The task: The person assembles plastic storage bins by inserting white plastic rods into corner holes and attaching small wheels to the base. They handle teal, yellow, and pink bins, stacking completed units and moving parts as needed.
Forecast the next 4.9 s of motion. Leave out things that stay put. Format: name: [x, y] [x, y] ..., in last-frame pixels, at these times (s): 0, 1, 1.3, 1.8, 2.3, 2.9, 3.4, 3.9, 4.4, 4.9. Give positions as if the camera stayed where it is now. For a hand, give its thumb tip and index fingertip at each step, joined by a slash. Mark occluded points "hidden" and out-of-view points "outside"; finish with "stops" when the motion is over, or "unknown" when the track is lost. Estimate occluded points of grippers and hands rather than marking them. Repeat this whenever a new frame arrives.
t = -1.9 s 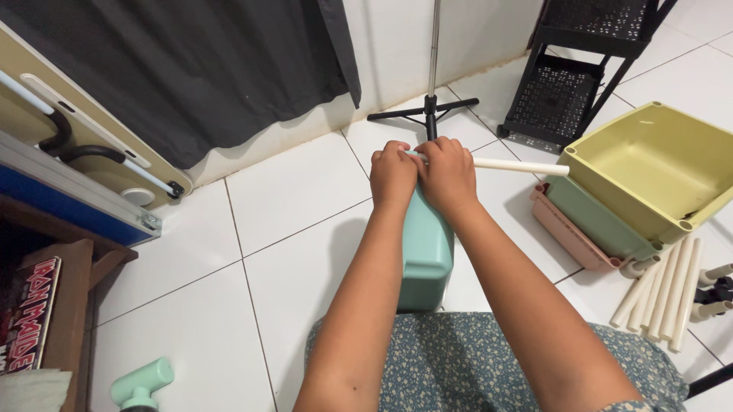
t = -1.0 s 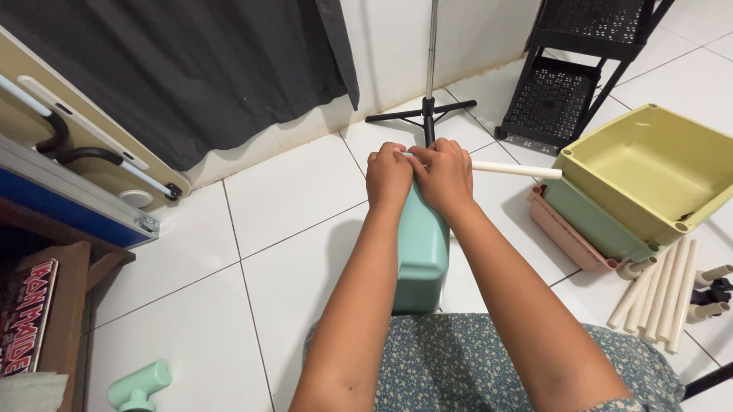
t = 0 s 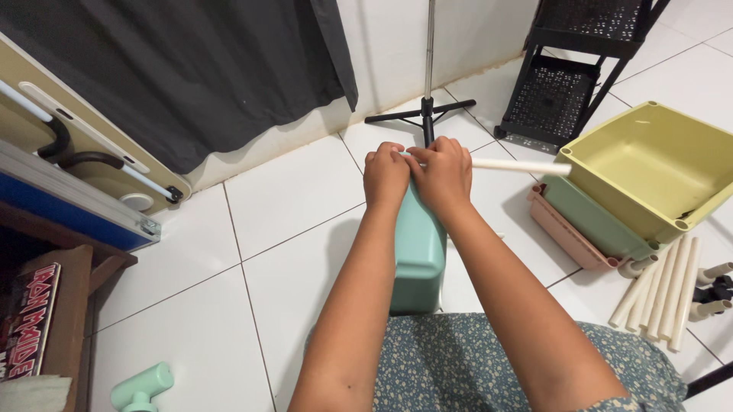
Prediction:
white plastic rod: [494, 164] [497, 161] [496, 161] [497, 161] [502, 155] [503, 153] [504, 152] [491, 161] [501, 160] [634, 182]
left hand: [394, 152]/[399, 149] [394, 152]/[399, 149] [394, 152]/[399, 150] [394, 152]/[400, 150] [395, 152]/[399, 150] [395, 154]/[399, 151] [395, 154]/[400, 151] [401, 156]/[401, 147] [421, 164]/[400, 157] [525, 180]/[508, 161]
right hand: [406, 160]/[411, 153] [408, 160]/[412, 154] [408, 160]/[411, 154] [407, 161]/[412, 154] [409, 159]/[413, 154] [411, 156]/[419, 157] [410, 155]/[419, 156] [418, 160]/[417, 145] [463, 170]/[452, 154] [592, 208]/[591, 204]

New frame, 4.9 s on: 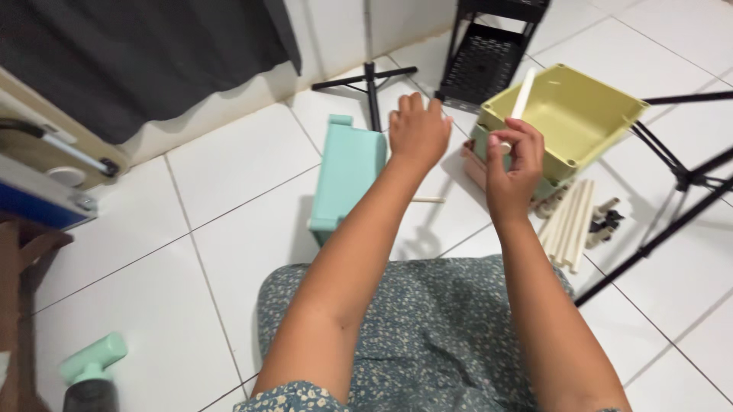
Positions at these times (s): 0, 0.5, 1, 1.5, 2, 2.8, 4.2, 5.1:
teal plastic bin: [349, 177] [349, 177] [349, 177] [349, 177] [349, 177] [361, 184] [354, 122] [352, 159]
white plastic rod: [519, 108] [684, 148] [603, 197] [600, 190] [571, 202] hidden hidden hidden
white plastic rod: [417, 199] [417, 199] [417, 199] [417, 199] [417, 199] hidden [436, 40] [428, 172]
left hand: [449, 123]/[435, 107] [585, 188]/[594, 166] [586, 227]/[592, 215] [569, 222]/[576, 205] [506, 175]/[507, 154] [341, 124]/[343, 151] [379, 199]/[367, 146] [364, 205]/[366, 188]
right hand: [495, 139]/[495, 135] [635, 198]/[638, 181] [578, 227]/[583, 220] [578, 233]/[584, 213] [508, 179]/[515, 149] [363, 173]/[397, 137] [379, 174]/[405, 151] [368, 181]/[370, 164]

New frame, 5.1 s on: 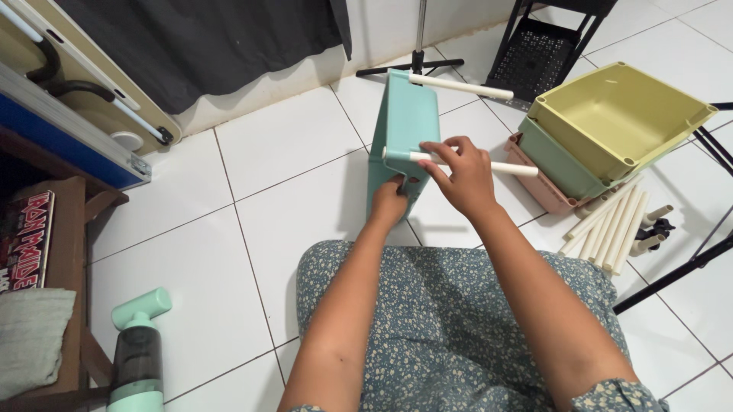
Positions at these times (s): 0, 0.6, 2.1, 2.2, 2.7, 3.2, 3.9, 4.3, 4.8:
teal plastic bin: [403, 143] [400, 152] [396, 146] [396, 147] [395, 150] [395, 164] [385, 166] stops
white plastic rod: [474, 164] [463, 174] [462, 177] [461, 175] [474, 173] [476, 138] [470, 152] [465, 154] [471, 155]
white plastic rod: [460, 86] [449, 93] [447, 94] [447, 94] [445, 94] [476, 132] [467, 163] stops
left hand: [406, 192]/[410, 175] [391, 115]/[375, 116] [378, 126]/[376, 129] [377, 125]/[375, 129] [375, 126]/[372, 129] [365, 134]/[365, 130] [396, 113]/[383, 117] [401, 112]/[391, 122] [400, 111]/[389, 118]
right hand: [423, 164]/[426, 148] [412, 175]/[408, 161] [419, 171]/[439, 184] [420, 176]/[441, 178] [443, 163]/[449, 169] [460, 129]/[472, 128] [446, 143]/[454, 136] [447, 142]/[461, 148] [454, 141]/[462, 144]

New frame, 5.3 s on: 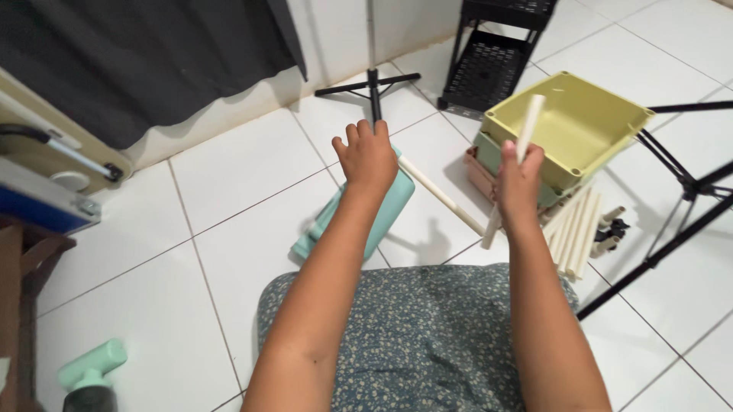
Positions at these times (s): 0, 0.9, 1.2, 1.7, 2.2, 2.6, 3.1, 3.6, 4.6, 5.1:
teal plastic bin: [360, 211] [375, 221] [375, 221] [375, 221] [375, 221] [361, 212] [337, 199] [328, 195] [321, 190] [323, 186]
white plastic rod: [513, 172] [590, 222] [587, 224] [569, 212] [569, 212] [569, 212] hidden hidden hidden hidden
white plastic rod: [443, 197] [463, 188] [463, 188] [463, 188] [463, 188] [447, 189] [416, 188] [408, 188] stops
left hand: [378, 149]/[380, 133] [582, 220]/[583, 218] [597, 233]/[590, 232] [568, 211]/[576, 203] [448, 164]/[441, 144] [407, 171]/[404, 157] [346, 143]/[345, 141] [345, 132]/[338, 145] [335, 124]/[331, 139] [340, 122]/[335, 135]
right hand: [512, 149]/[512, 144] [598, 236]/[616, 225] [592, 239]/[609, 226] [607, 207]/[610, 195] [528, 186]/[540, 170] [469, 188]/[476, 167] [403, 184]/[398, 163] [386, 170]/[389, 161] [384, 174]/[377, 148] [390, 163]/[384, 154]

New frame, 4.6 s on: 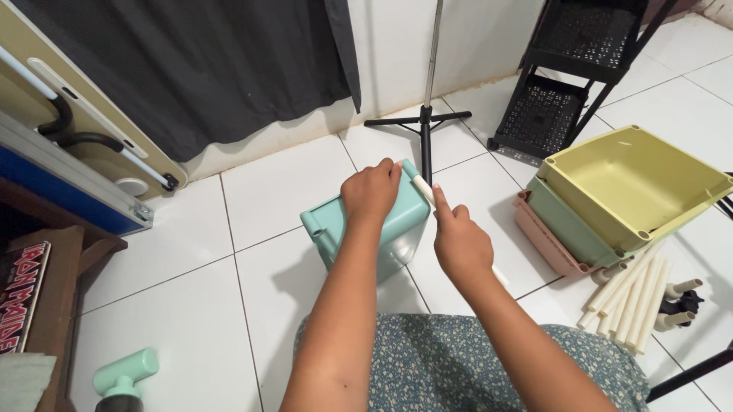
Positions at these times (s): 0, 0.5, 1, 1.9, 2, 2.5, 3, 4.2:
right hand: [441, 219]/[436, 191] [446, 207]/[439, 197] [421, 228]/[435, 179] [417, 227]/[435, 175] [417, 230]/[435, 170] [415, 186]/[427, 176] [407, 178]/[423, 178] [401, 176]/[423, 157]

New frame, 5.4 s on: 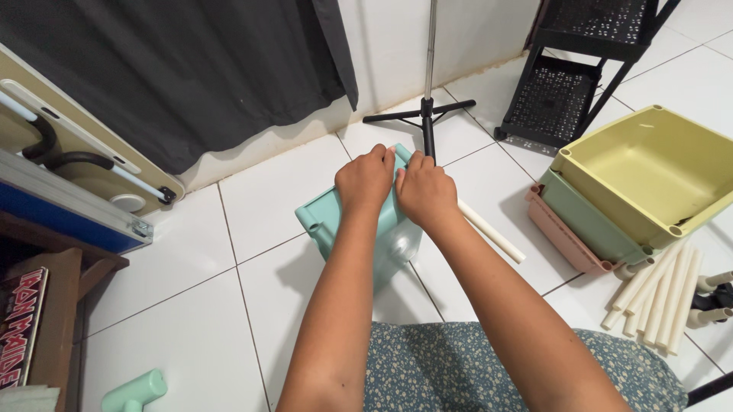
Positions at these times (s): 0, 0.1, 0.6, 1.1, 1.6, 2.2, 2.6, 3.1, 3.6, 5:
teal plastic bin: [362, 216] [362, 216] [362, 216] [362, 217] [362, 216] [364, 218] [374, 228] [372, 236] [366, 231] [392, 215]
white plastic rod: [466, 211] [466, 210] [465, 213] [467, 217] [469, 218] [467, 218] [484, 233] [507, 253] [497, 276] [472, 260]
left hand: [390, 149]/[383, 163] [390, 149]/[383, 163] [390, 149]/[383, 163] [389, 148]/[382, 162] [388, 148]/[382, 162] [392, 150]/[381, 162] [412, 168]/[399, 180] [417, 218]/[401, 224] [417, 273]/[412, 269] [419, 282]/[415, 270]
right hand: [399, 174]/[419, 163] [399, 174]/[418, 166] [400, 173]/[418, 166] [402, 171]/[417, 161] [404, 169]/[415, 170] [406, 171]/[418, 142] [420, 193]/[424, 159] [422, 233]/[424, 205] [455, 259]/[436, 234] [463, 297]/[466, 289]

